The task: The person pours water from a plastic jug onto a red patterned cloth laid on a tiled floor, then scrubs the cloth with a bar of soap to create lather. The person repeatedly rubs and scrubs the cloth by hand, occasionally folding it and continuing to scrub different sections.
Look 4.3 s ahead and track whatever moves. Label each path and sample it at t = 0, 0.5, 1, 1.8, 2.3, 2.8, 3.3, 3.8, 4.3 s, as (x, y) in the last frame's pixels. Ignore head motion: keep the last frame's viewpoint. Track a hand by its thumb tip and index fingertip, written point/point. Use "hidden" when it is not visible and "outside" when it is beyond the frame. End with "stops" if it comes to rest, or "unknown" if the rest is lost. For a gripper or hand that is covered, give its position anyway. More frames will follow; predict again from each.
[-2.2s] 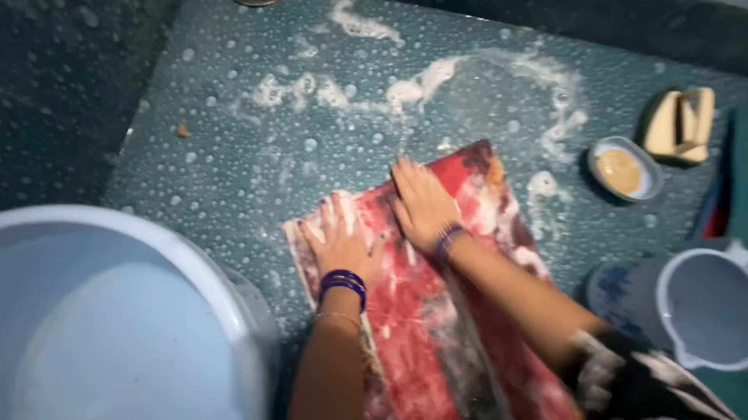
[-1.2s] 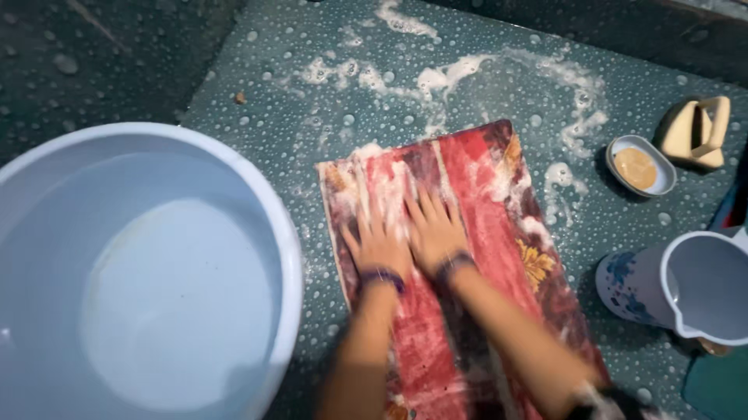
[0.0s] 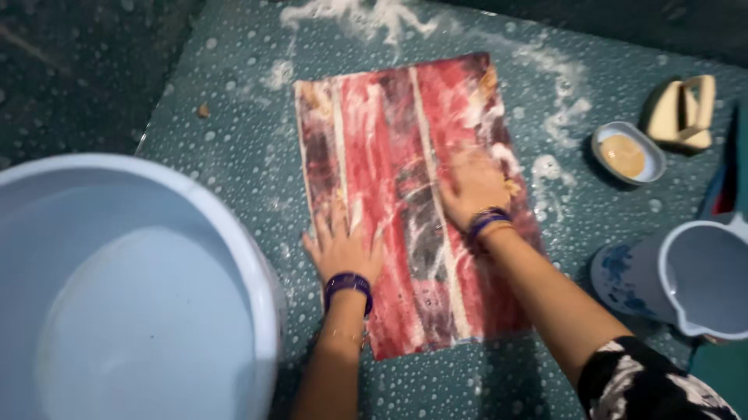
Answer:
red patterned cloth: (416, 201) (415, 201) (416, 205) (416, 205) (414, 214) (416, 207) (452, 222) (470, 210) (442, 211)
left hand: (380, 233)/(353, 211) (370, 244)/(352, 226) (368, 241)/(351, 210) (369, 243)/(356, 222) (368, 247)/(348, 219) (358, 277)/(335, 289) (350, 193)/(358, 203) (318, 46)/(349, 49) (363, 261)/(318, 259)
right hand: (441, 183)/(449, 149) (409, 192)/(417, 160) (400, 219)/(398, 198) (475, 278)/(511, 251) (496, 243)/(544, 222) (508, 264)/(520, 271) (608, 164)/(587, 173) outside (489, 248)/(530, 235)

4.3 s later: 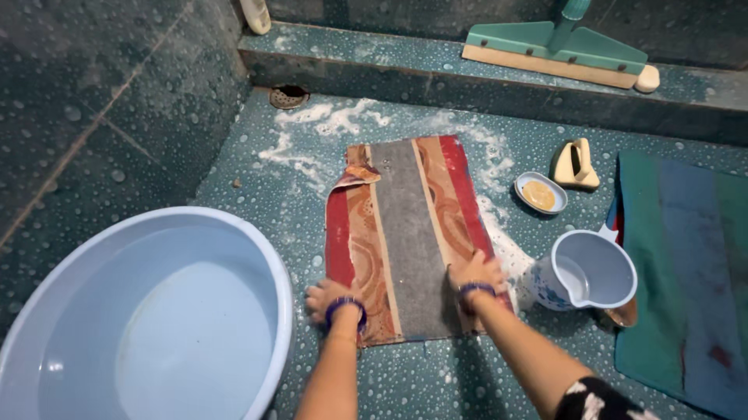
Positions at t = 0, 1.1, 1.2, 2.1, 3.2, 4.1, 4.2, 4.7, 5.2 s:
red patterned cloth: (411, 239) (418, 256) (420, 256) (412, 249) (401, 243) (408, 249) (406, 247) (405, 251) (410, 253)
left hand: (355, 283)/(320, 284) (377, 222)/(368, 204) (372, 208)/(363, 189) (422, 336)/(372, 296) (425, 340)/(358, 304) (425, 336)/(359, 305) stops
right hand: (451, 265)/(481, 253) (427, 284)/(445, 254) (427, 285)/(445, 254) (403, 317)/(385, 289) (323, 193)/(311, 179) (330, 214)/(325, 198) (344, 250)/(329, 232) (361, 195)/(350, 174) (401, 273)/(386, 268)

